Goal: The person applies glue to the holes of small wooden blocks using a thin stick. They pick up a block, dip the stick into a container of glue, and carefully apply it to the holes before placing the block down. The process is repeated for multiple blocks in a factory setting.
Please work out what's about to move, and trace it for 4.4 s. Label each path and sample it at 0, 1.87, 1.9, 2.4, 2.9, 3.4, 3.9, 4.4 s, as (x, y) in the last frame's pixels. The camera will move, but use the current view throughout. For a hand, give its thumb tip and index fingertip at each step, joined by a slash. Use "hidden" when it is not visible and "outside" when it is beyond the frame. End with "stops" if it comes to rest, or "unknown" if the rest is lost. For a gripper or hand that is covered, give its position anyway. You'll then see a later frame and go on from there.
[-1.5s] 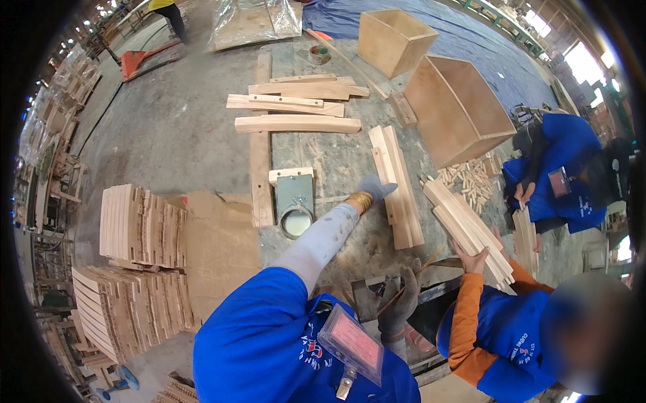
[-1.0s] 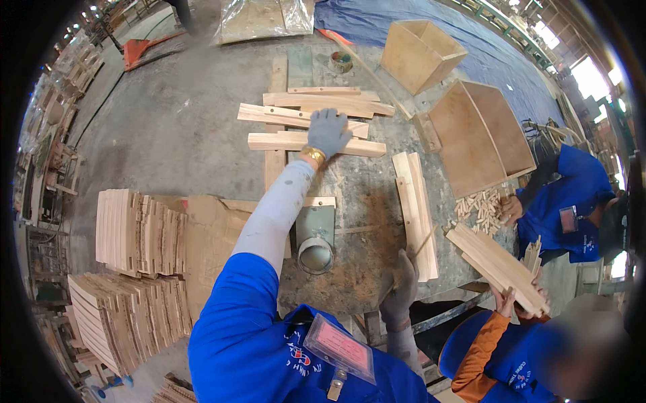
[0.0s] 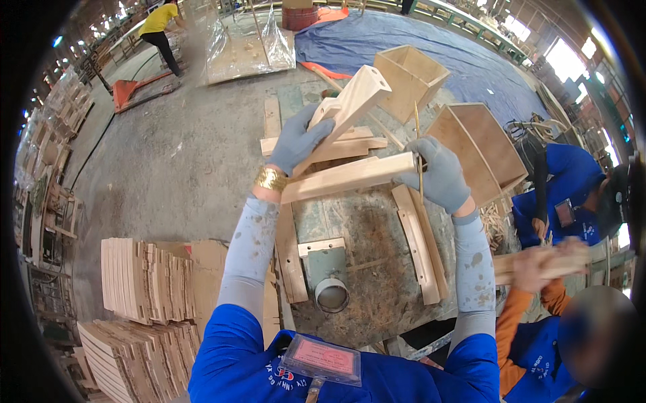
thin wooden glue stick: (419, 156) (381, 301) (374, 302) (359, 306) (354, 280) (353, 283) stops
bundle of drilled wooden pieces: (328, 151) (207, 287) (195, 298) (288, 372) (295, 384) (299, 387) (304, 390) (306, 387)
left hand: (329, 124)/(328, 109) outside outside outside/(271, 393) outside/(283, 392) outside/(286, 393) outside/(297, 395) outside/(303, 392)
right hand: (400, 175)/(409, 151) (368, 305)/(366, 304) (363, 305)/(362, 303) (348, 307)/(345, 302) (349, 280)/(343, 278) (348, 283)/(347, 277) (343, 291)/(342, 285) (353, 283)/(347, 280)

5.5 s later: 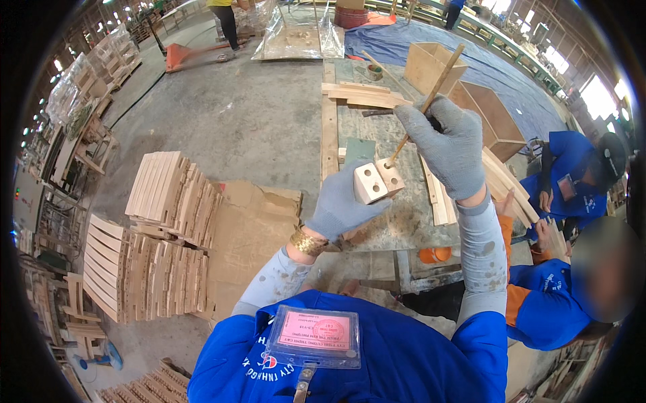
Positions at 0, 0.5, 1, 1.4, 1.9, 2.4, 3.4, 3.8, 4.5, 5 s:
thin wooden glue stick: (426, 106) (408, 108) (444, 104) (421, 119) (426, 115) (375, 156) (403, 148) (420, 106) (409, 104) (437, 112)
bundle of drilled wooden pieces: (374, 189) (374, 189) (372, 187) (370, 186) (368, 184) (338, 188) (343, 186) (365, 177) stops
left hand: (391, 202)/(375, 169) (390, 201)/(375, 168) (387, 200)/(373, 166) (386, 198)/(372, 165) (384, 196)/(368, 164) (345, 198)/(324, 169) (353, 192)/(335, 166) (380, 187)/(366, 157) stops
right hand: (402, 113)/(419, 122) (387, 121)/(406, 129) (420, 104)/(428, 118) (399, 130)/(417, 142) (406, 123)/(417, 135) (369, 157)/(375, 163) (410, 142)/(401, 146) (414, 93)/(409, 107) (382, 110)/(393, 116) (411, 107)/(414, 122)

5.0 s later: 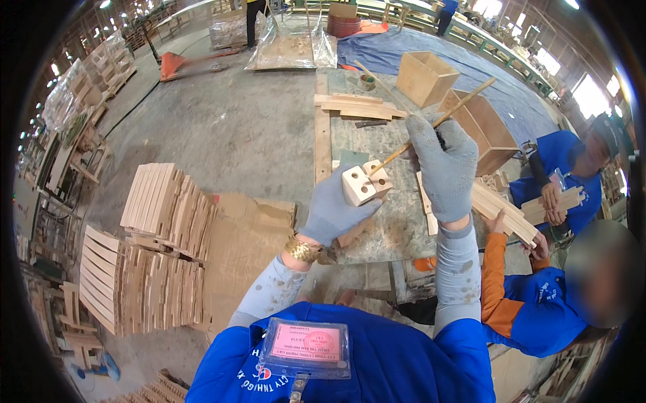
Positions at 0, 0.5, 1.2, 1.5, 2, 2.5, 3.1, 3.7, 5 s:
thin wooden glue stick: (432, 128) (398, 136) (419, 119) (385, 121) (381, 121) (449, 157) (400, 180) hidden (364, 209)
bundle of drilled wooden pieces: (364, 192) (362, 191) (365, 193) (366, 192) (365, 191) (361, 192) (347, 181) (273, 178) (263, 216)
left hand: (377, 203)/(361, 168) (379, 202)/(361, 169) (379, 202)/(362, 168) (381, 202)/(364, 172) (380, 201)/(362, 172) (374, 198)/(357, 168) (302, 170)/(278, 116) (263, 212)/(253, 191) (238, 201)/(245, 189)
right hand: (406, 124)/(409, 138) (376, 147)/(388, 155) (393, 127)/(398, 133) (368, 138)/(370, 133) (365, 142)/(373, 139) (432, 177)/(432, 157) (341, 216)/(410, 170) (343, 169)/(355, 136) (369, 202)/(365, 200)

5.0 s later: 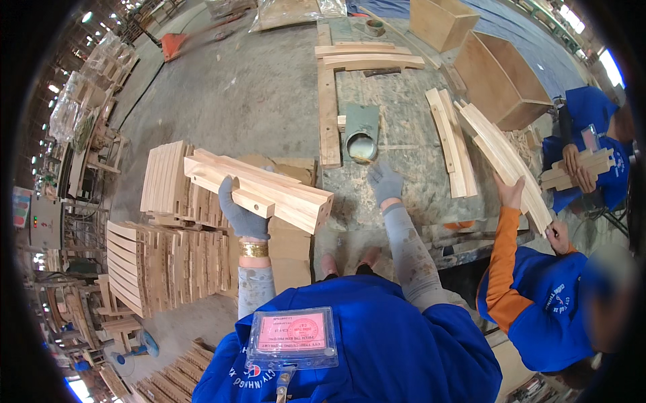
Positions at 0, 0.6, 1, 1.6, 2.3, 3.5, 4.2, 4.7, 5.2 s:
thin wooden glue stick: (378, 169) (383, 158) (408, 152) (408, 187) (413, 184) (415, 172) (406, 173) (384, 150) (378, 166)
bundle of drilled wooden pieces: (257, 191) (260, 186) (266, 176) (273, 169) (271, 167) (268, 166) (263, 169) (248, 179) (252, 178)
left hand: (226, 182)/(237, 164) (228, 177)/(241, 161) (229, 165)/(249, 152) (233, 159)/(257, 145) (230, 158)/(255, 143) (223, 157)/(248, 140) (218, 161)/(239, 144) (206, 172)/(225, 156) (210, 172)/(228, 157)
right hand: (382, 161)/(379, 158) (391, 156)/(387, 155) (415, 147)/(403, 146) (386, 183)/(385, 174) (404, 176)/(393, 172) (397, 165)/(388, 156) (406, 172)/(399, 164) (373, 154)/(378, 155) (386, 160)/(382, 159)

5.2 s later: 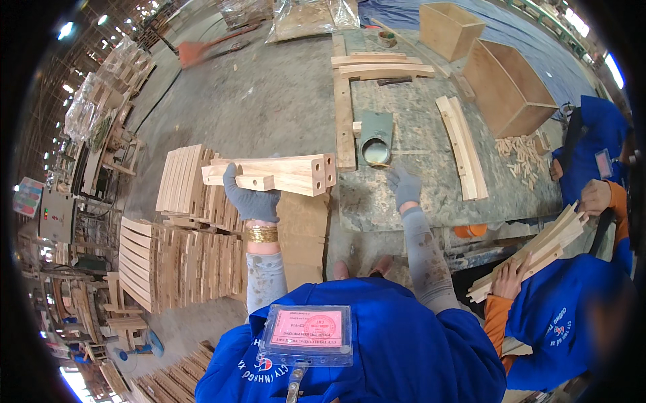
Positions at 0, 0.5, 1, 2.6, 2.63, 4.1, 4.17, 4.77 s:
thin wooden glue stick: (392, 170) (402, 154) (408, 171) (413, 170) (413, 170) (492, 210) (497, 212) (505, 226)
bundle of drilled wooden pieces: (270, 174) (278, 167) (275, 163) (281, 161) (281, 161) (405, 138) (414, 140) (444, 148)
left hand: (230, 166)/(247, 154) (239, 159)/(254, 151) (241, 152)/(256, 145) (242, 151)/(258, 141) (242, 150)/(258, 141) (399, 131)/(401, 131) (414, 134)/(412, 133) (457, 144)/(426, 132)
right hand: (399, 164)/(395, 163) (417, 154)/(410, 154) (402, 165)/(394, 162) (401, 164)/(392, 160) (401, 163)/(392, 159) (485, 211)/(494, 201) (484, 216)/(495, 204) (497, 223)/(505, 209)

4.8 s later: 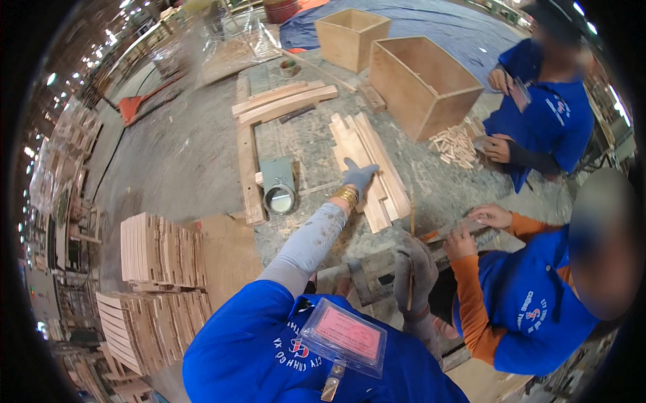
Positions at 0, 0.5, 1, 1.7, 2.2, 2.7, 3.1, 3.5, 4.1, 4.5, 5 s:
thin wooden glue stick: (411, 257) (362, 218) (323, 187) (307, 180) (307, 141) (278, 91) (302, 115) (333, 131) (354, 185) (357, 209) (349, 202)
bundle of drilled wooden pieces: (285, 101) (285, 101) (299, 100) (298, 103) (278, 91) (277, 73) (291, 106) (300, 132) (307, 173) (304, 194) (231, 241)
left hand: (375, 165)/(344, 159) (290, 126)/(274, 106) (277, 120)/(282, 90) (282, 123)/(279, 102) (265, 112)/(278, 115) (315, 158)/(299, 125) (297, 152)/(310, 139) (299, 161)/(303, 140) (302, 196)/(302, 161) (307, 218)/(298, 177) (253, 253)/(234, 223)
right hand: (403, 255)/(406, 240) (337, 228)/(332, 209) (308, 203)/(310, 182) (292, 193)/(293, 174) (286, 155)/(297, 129) (245, 114)/(282, 57) (274, 140)/(304, 86) (301, 152)/(331, 106) (321, 198)/(340, 176) (325, 219)/(343, 201) (345, 202)/(339, 194)

